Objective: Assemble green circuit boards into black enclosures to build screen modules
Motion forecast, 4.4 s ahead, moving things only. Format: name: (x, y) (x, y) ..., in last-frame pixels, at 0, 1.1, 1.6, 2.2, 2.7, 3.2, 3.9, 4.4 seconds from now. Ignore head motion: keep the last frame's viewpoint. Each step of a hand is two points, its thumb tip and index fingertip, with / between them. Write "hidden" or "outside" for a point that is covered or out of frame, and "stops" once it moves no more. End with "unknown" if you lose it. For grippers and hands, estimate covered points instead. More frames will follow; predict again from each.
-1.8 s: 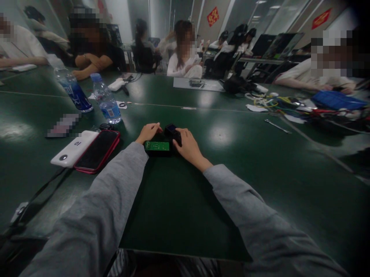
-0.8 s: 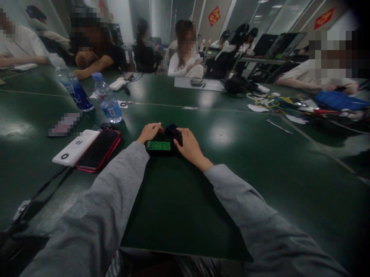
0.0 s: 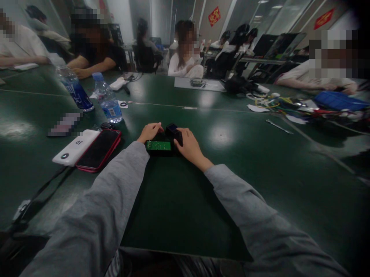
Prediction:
black plastic enclosure: (173, 134) (174, 134) (174, 134) (174, 134) (177, 131) (195, 126) (197, 129) (197, 129)
black plastic enclosure: (159, 152) (159, 152) (159, 152) (159, 152) (159, 152) (159, 152) (159, 151) (166, 144)
green circuit board with screen: (159, 145) (159, 145) (159, 145) (159, 145) (159, 145) (159, 145) (159, 146) (167, 141)
right hand: (176, 140)/(176, 130) (176, 140)/(176, 129) (176, 140)/(176, 129) (176, 140)/(176, 130) (178, 137)/(180, 126) (194, 132)/(199, 123) (166, 151)/(167, 134) (173, 148)/(169, 135)

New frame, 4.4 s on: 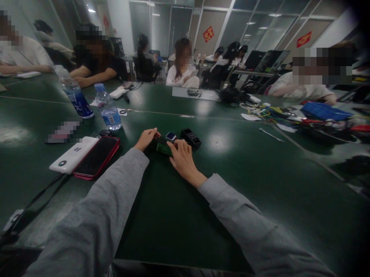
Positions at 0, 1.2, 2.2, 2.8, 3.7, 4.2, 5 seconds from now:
black plastic enclosure: (191, 139) (191, 139) (191, 139) (191, 139) (191, 139) (191, 139) (196, 130)
black plastic enclosure: (164, 151) (163, 149) (197, 155) (197, 155) (192, 146) (196, 148) (187, 136)
green circuit board with screen: (164, 148) (160, 158) (162, 154) (169, 135) (163, 136) (162, 135) (167, 131)
green circuit board with screen: (173, 138) (173, 138) (173, 138) (179, 132) (170, 136) (170, 136) (176, 133)
left hand: (158, 128)/(160, 136) (157, 127)/(159, 135) (158, 128)/(160, 136) (158, 128)/(159, 133) (162, 132)/(162, 128) (163, 132)/(161, 124) (181, 143)/(180, 135)
right hand: (171, 155)/(167, 142) (170, 156)/(167, 143) (161, 177)/(159, 159) (162, 145)/(167, 134) (184, 149)/(186, 137) (196, 153)/(195, 143) (189, 135)/(191, 132)

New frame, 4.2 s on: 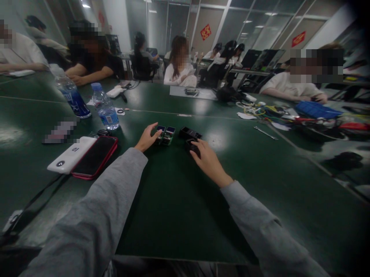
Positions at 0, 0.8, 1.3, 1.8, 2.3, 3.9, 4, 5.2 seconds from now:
black plastic enclosure: (192, 135) (194, 130) (194, 134) (195, 134) (200, 140) hidden hidden hidden
black plastic enclosure: (194, 147) (185, 136) stops
green circuit board with screen: (168, 135) (174, 132) (175, 134) (175, 134) (175, 134) (175, 134) (175, 134) (177, 149)
left hand: (161, 132)/(159, 124) (179, 142)/(178, 134) (152, 136)/(152, 131) stops
right hand: (193, 152)/(192, 142) (187, 134)/(189, 131) (202, 145)/(204, 139) (198, 145)/(198, 133) (210, 137)/(210, 136) unknown

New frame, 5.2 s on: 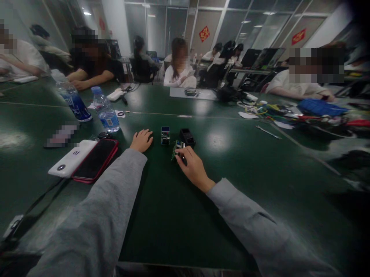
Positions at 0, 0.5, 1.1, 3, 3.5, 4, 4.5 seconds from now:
black plastic enclosure: (187, 138) (187, 138) (187, 138) (187, 138) (187, 138) (173, 137) (173, 137)
green circuit board with screen: (177, 151) (176, 152) (181, 147) hidden hidden (191, 136) (192, 137)
right hand: (178, 157)/(175, 152) (173, 163)/(175, 151) (181, 152)/(184, 144) unknown

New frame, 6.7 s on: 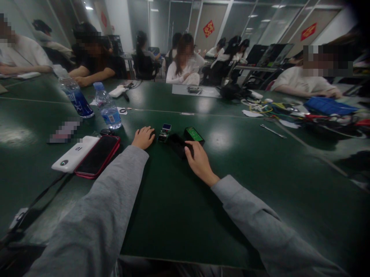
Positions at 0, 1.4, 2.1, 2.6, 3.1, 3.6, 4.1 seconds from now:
right hand: (187, 148)/(185, 142) (186, 148)/(182, 147) (185, 149)/(181, 149) stops

